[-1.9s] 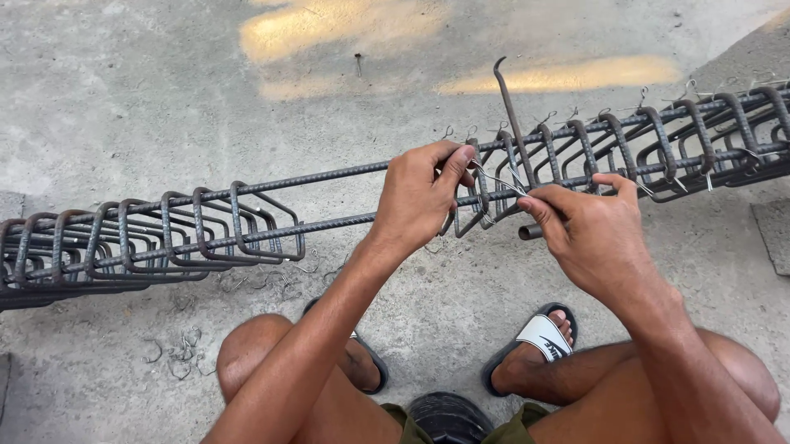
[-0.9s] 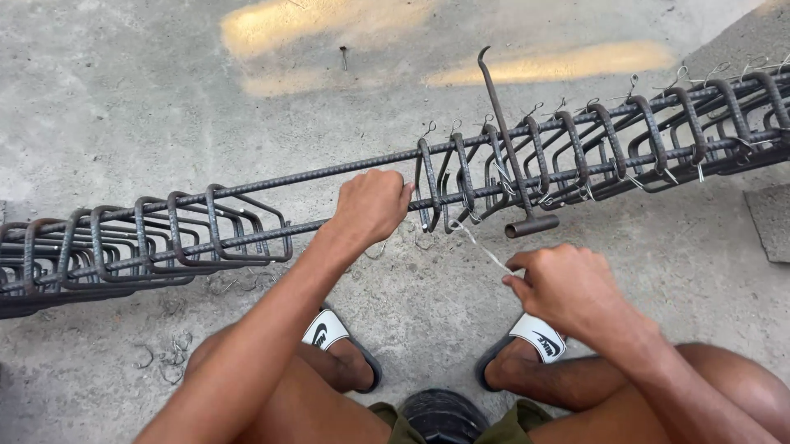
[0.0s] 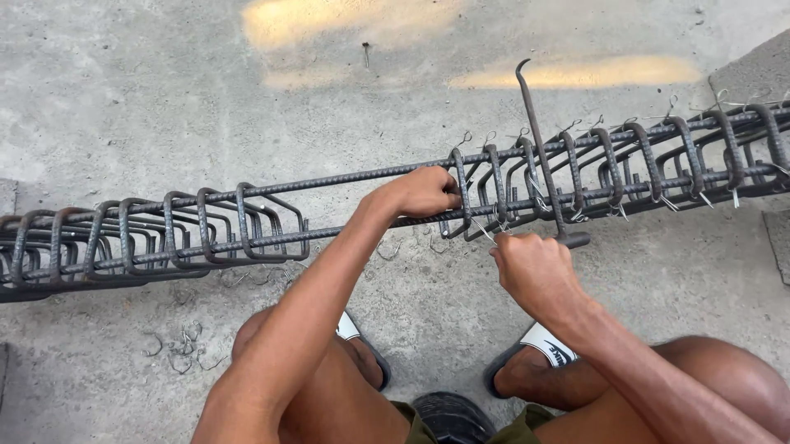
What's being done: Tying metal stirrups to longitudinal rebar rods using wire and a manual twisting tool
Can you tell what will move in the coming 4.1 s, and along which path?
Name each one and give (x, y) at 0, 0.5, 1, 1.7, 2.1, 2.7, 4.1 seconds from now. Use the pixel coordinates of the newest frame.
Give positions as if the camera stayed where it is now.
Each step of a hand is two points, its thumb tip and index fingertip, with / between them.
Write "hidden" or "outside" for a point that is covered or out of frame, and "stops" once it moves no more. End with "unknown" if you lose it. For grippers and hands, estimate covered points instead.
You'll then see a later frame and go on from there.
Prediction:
thin silver tie wire: (483, 229) (489, 214) (486, 210) (481, 215) (472, 212) (478, 208) (504, 211)
left hand: (458, 202)/(455, 208) (444, 179)/(439, 194) (451, 169)/(451, 184) (462, 190)/(457, 188) (454, 185)/(435, 195) (460, 172)/(446, 192) (496, 214)/(456, 197)
right hand: (499, 255)/(504, 256) (496, 247)/(511, 251) (504, 230)/(509, 238) (490, 233)/(489, 254) (487, 226)/(499, 242) (488, 220)/(492, 234) (542, 197)/(538, 207)

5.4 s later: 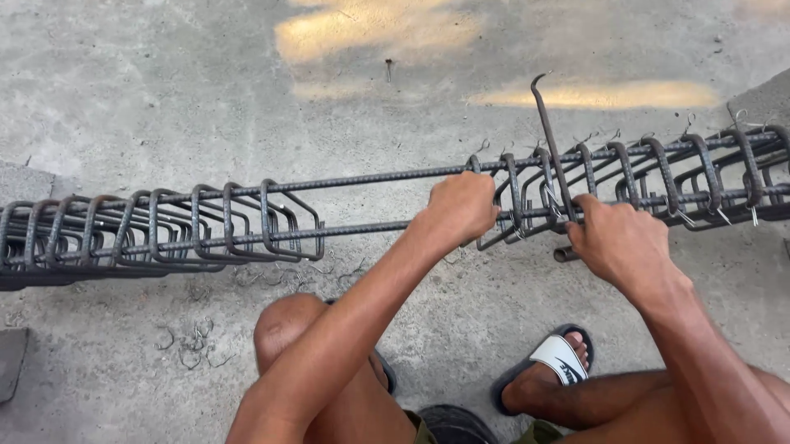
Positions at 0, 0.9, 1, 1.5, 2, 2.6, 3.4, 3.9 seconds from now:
hooked metal twisting tool: (555, 163) (626, 220) (648, 255) (618, 318) (593, 323) (560, 309) (550, 325) (549, 323)
thin silver tie wire: (502, 222) (514, 218) (515, 217) (518, 217) (513, 218) (504, 210) (492, 217) (496, 216)
left hand: (496, 211)/(474, 214) (498, 203)/(490, 205) (490, 200)/(492, 199) (508, 213)/(497, 201) (513, 213)/(490, 209) (507, 205)/(482, 199) (494, 213)/(493, 208) (493, 206)/(490, 203)
right hand: (575, 225)/(587, 211) (651, 265)/(679, 232) (691, 299)/(690, 273) (675, 373)/(657, 334) (628, 371)/(631, 333) (597, 375)/(595, 330) (589, 386)/(588, 343) (578, 387)/(573, 354)

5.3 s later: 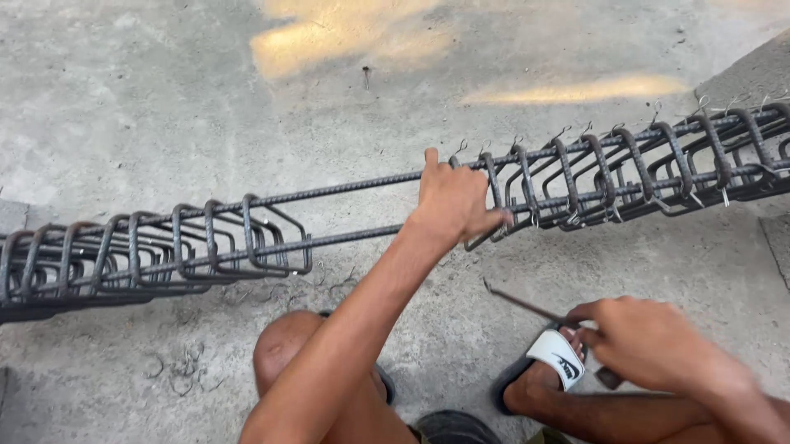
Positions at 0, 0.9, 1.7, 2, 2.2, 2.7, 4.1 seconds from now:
hooked metal twisting tool: (552, 317) (534, 321) (539, 322) (571, 308) (631, 303) (549, 245) (578, 295)
thin silver tie wire: hidden hidden hidden (441, 219) (441, 219) hidden (462, 223)
left hand: (515, 221)/(464, 216) (469, 228)/(461, 212) (468, 221)/(462, 201) (466, 187)/(442, 185) (409, 162)/(401, 169) (458, 221)/(443, 190) (458, 212)/(451, 218)
right hand: (590, 337)/(576, 332) (563, 342)/(573, 346) (566, 343)/(577, 350) (606, 333)/(607, 335) (705, 348)/(679, 327) (578, 311)/(562, 295) (635, 305)/(597, 321)

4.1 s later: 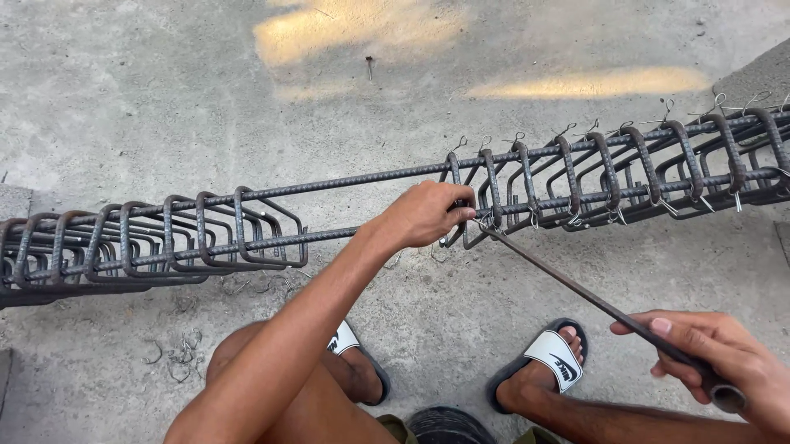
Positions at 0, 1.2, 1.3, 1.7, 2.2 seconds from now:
hooked metal twisting tool: (599, 302) (595, 317) (597, 319) (589, 350) (577, 248)
thin silver tie wire: (478, 222) (479, 223) (481, 225) (475, 236) (464, 245)
left hand: (475, 211)/(466, 217) (476, 209)/(473, 218) (471, 211)/(470, 214) (469, 220)/(460, 193) (431, 238)/(428, 206)
right hand: (661, 316)/(618, 330) (637, 361)/(629, 360) (638, 363)/(630, 367) (648, 388)/(640, 402) (611, 296)/(583, 305)

